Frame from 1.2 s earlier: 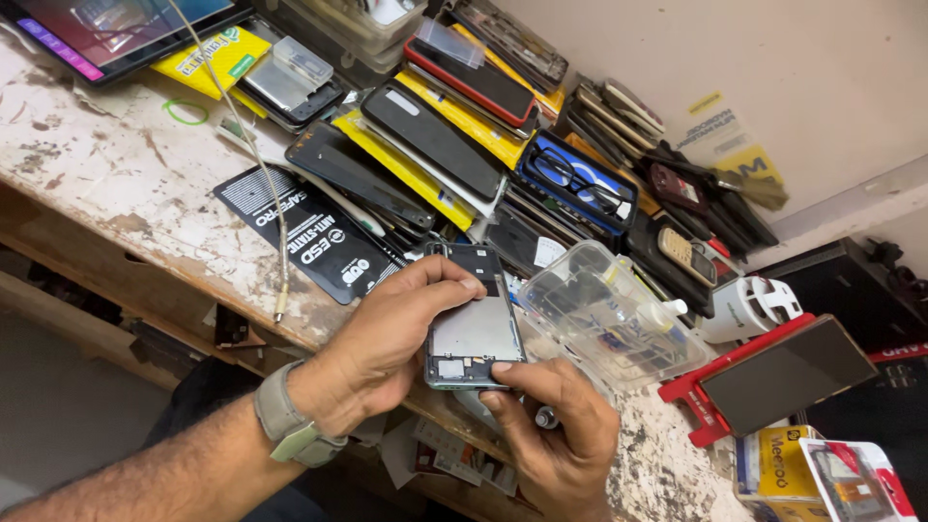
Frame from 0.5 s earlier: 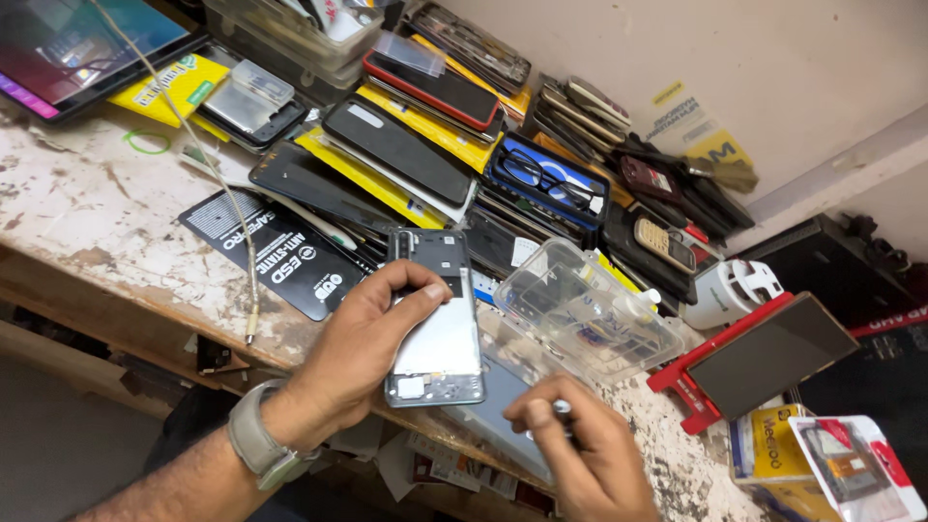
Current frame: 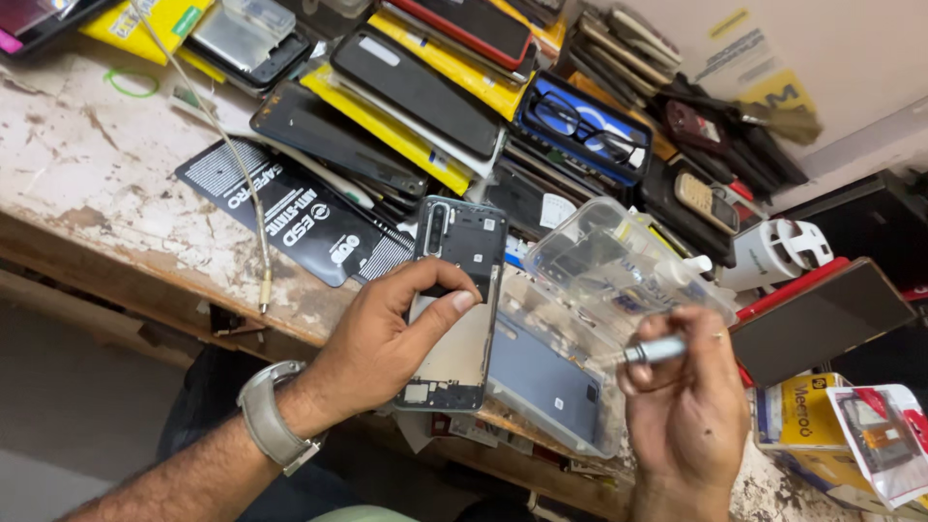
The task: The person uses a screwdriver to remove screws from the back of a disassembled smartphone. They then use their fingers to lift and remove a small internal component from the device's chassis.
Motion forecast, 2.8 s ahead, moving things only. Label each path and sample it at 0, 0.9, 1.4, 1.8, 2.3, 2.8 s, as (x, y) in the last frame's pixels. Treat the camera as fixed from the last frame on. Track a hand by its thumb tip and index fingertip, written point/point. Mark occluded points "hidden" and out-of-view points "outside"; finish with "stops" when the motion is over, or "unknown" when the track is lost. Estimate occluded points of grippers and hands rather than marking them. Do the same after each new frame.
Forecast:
silver precision screwdriver: (655, 351) (571, 316) (566, 315) (564, 321) (564, 326) (557, 324)
right hand: (716, 320)/(685, 317) (561, 326)/(607, 301) (552, 324)/(598, 303) (551, 334)/(594, 310) (550, 339)/(595, 312) (543, 337)/(588, 314)

